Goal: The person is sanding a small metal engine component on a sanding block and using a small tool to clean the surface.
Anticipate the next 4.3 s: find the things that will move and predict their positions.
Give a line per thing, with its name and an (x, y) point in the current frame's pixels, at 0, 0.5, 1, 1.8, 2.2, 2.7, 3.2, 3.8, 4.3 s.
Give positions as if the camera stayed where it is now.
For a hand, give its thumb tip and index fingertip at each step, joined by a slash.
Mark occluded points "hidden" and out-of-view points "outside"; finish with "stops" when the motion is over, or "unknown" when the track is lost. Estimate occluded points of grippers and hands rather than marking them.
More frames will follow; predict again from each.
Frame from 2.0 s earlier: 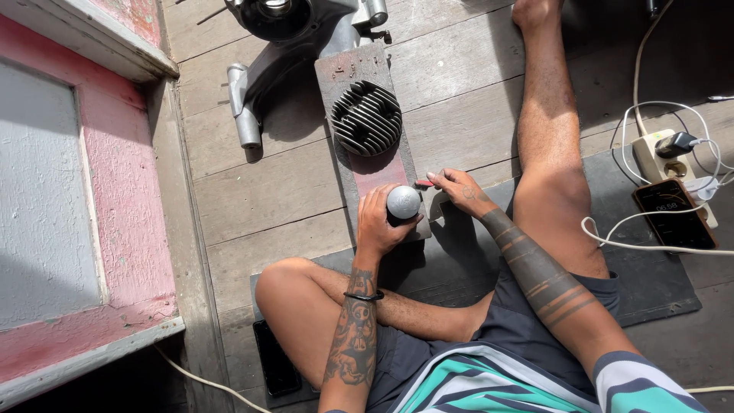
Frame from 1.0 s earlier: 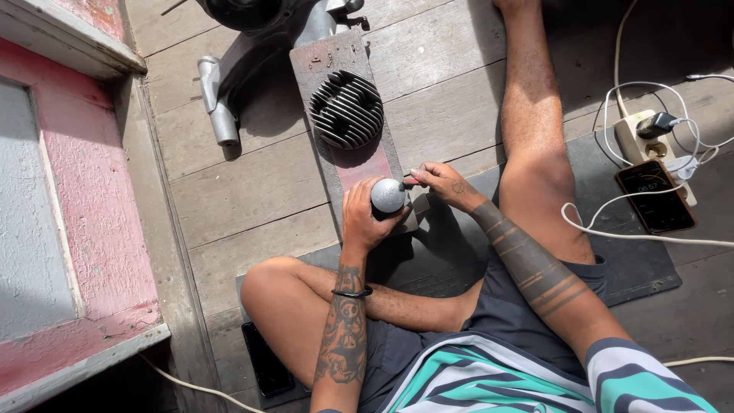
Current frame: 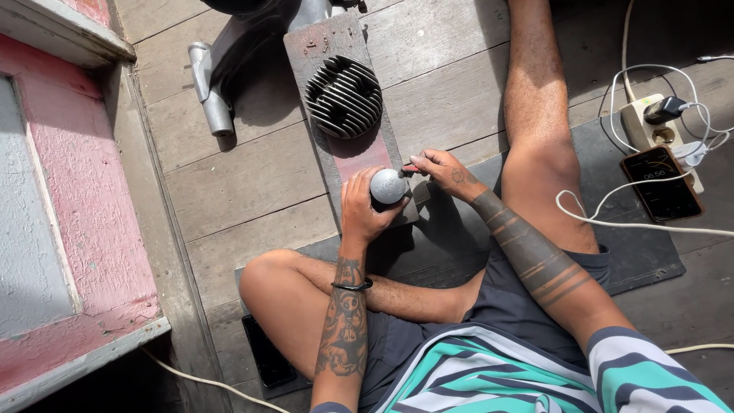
small red-handled brush: (411, 169) (408, 170) (400, 166) (397, 164) (395, 164) (393, 169) (400, 166) (400, 170) (412, 173)
left hand: (410, 202)/(382, 170) (408, 203)/(382, 172) (410, 202)/(382, 172) (408, 206)/(380, 173) (405, 206)/(374, 172) (398, 206)/(366, 175) (403, 205)/(373, 175) (413, 204)/(386, 172) (411, 204)/(385, 169)

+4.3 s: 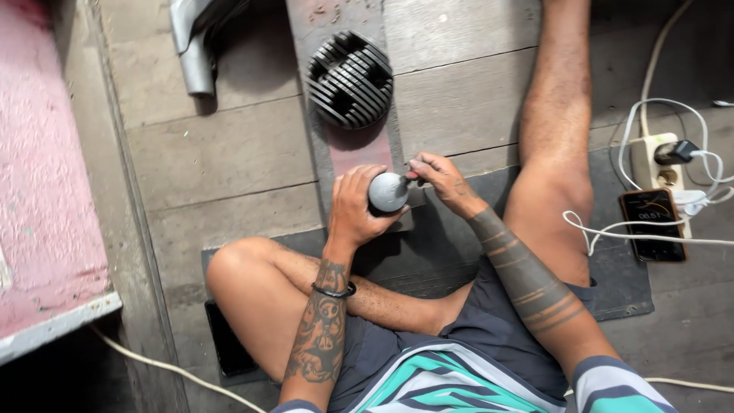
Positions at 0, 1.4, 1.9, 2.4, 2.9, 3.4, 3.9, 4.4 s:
small red-handled brush: (412, 176) (415, 193) (418, 160) (433, 151) (420, 169) (425, 178) (422, 185) (433, 182)
left hand: (408, 213)/(385, 170) (406, 206)/(394, 161) (409, 204)/(395, 160) (407, 214)/(390, 169) (398, 216)/(373, 175) (382, 213)/(341, 176) (379, 213)/(348, 176) (358, 211)/(335, 171)
right hand: (410, 161)/(412, 176) (412, 171)/(424, 181) (424, 142)/(434, 154) (439, 140)/(443, 155) (426, 179)/(433, 170) (431, 196)/(418, 195) (426, 203)/(426, 205) (436, 201)/(434, 206)

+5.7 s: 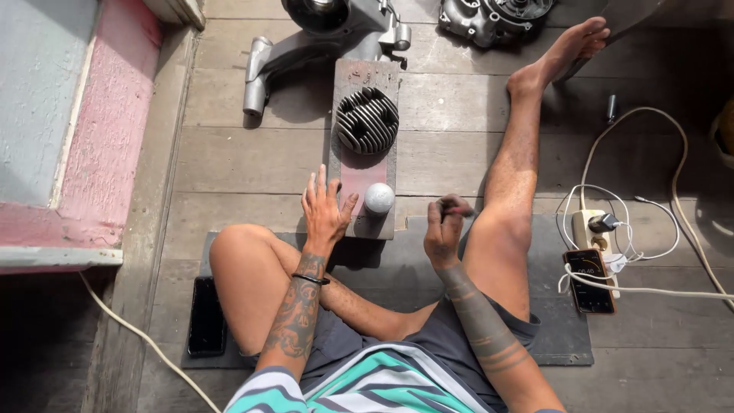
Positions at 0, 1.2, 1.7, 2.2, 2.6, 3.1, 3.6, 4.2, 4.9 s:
small red-handled brush: (455, 209) (426, 189) (417, 194) (414, 194) (409, 199) (413, 194) (412, 196) (400, 209) (416, 191)
left hand: (358, 195)/(341, 185) (392, 220)/(378, 184) stops
right hand: (437, 202)/(443, 201) (432, 198)/(431, 224) (423, 199)/(427, 225) (419, 200)/(431, 223) (413, 203)/(429, 226) (417, 198)/(430, 223) (415, 200)/(430, 225) (405, 210)/(423, 231) (420, 196)/(432, 221)

